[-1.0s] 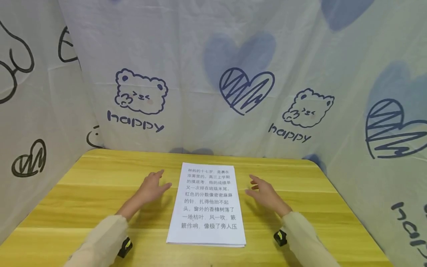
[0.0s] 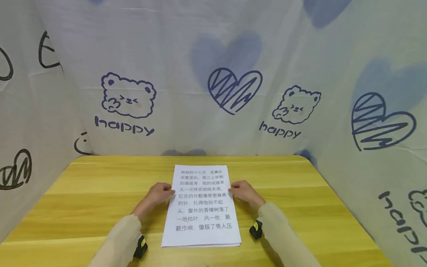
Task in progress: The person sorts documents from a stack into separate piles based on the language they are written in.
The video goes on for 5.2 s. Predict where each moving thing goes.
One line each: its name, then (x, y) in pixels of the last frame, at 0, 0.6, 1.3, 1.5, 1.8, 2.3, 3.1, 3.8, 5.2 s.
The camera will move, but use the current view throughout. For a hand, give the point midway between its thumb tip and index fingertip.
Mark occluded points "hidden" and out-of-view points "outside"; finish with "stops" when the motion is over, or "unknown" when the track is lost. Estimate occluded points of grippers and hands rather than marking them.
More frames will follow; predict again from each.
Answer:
sheet with Chinese text: (202, 203) (202, 202) (203, 199) (203, 197) (198, 194) (185, 192) (145, 197) (128, 202) (123, 206)
left hand: (176, 189) (176, 185) (177, 179) (176, 179) (169, 179) (156, 177) (120, 184) (100, 185) unknown
right hand: (229, 189) (225, 185) (227, 179) (229, 179) (226, 179) (216, 176) (181, 177) (164, 181) (166, 180)

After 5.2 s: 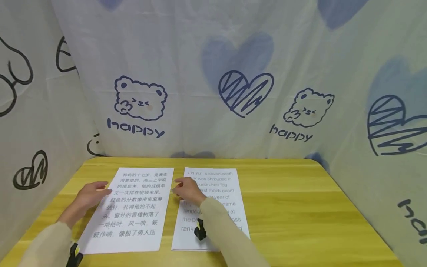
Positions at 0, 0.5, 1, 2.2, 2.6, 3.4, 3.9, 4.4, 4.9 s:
sheet with English text: (211, 205) (211, 205) (211, 205) (211, 206) (212, 207) (212, 206) (212, 205) (215, 203) (214, 193)
right hand: (175, 182) (212, 178) (240, 183) (237, 190) (237, 190) (236, 189) (234, 188) (237, 183) (239, 176)

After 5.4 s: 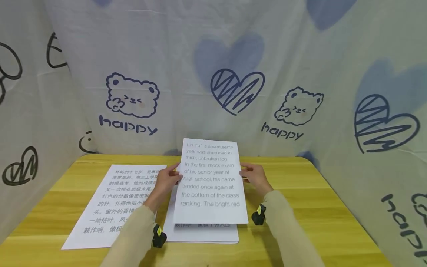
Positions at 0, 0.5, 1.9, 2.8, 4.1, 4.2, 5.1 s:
sheet with English text: (211, 179) (229, 171) (269, 198) (272, 201) stops
left hand: (181, 167) (200, 161) (240, 188) (243, 174) (189, 171) (186, 173) (175, 185)
right hand: (237, 166) (253, 156) (289, 182) (291, 182) (236, 174) (233, 175) (227, 186)

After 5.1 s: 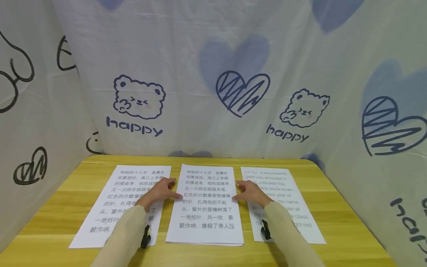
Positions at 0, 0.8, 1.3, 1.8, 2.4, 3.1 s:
sheet with Chinese text: (207, 202) (207, 202) (206, 202) (206, 202) (206, 201) (206, 192)

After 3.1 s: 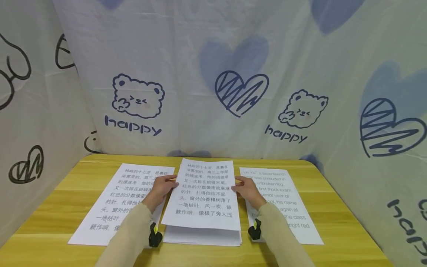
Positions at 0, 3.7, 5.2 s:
sheet with Chinese text: (204, 192) (136, 202) (136, 202)
left hand: (178, 178) (109, 178) (181, 181)
right hand: (231, 180) (177, 177) (226, 182)

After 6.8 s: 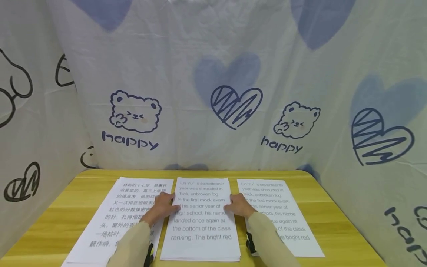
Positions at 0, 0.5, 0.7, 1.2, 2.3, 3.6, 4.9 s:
sheet with English text: (202, 216) (201, 214) (201, 212) (201, 204) (203, 208) (229, 197) (273, 213)
left hand: (177, 196) (177, 191) (175, 191) (173, 187) (174, 191) (199, 179) (240, 193)
right hand: (223, 203) (224, 196) (227, 192) (227, 187) (228, 188) (252, 180) (293, 194)

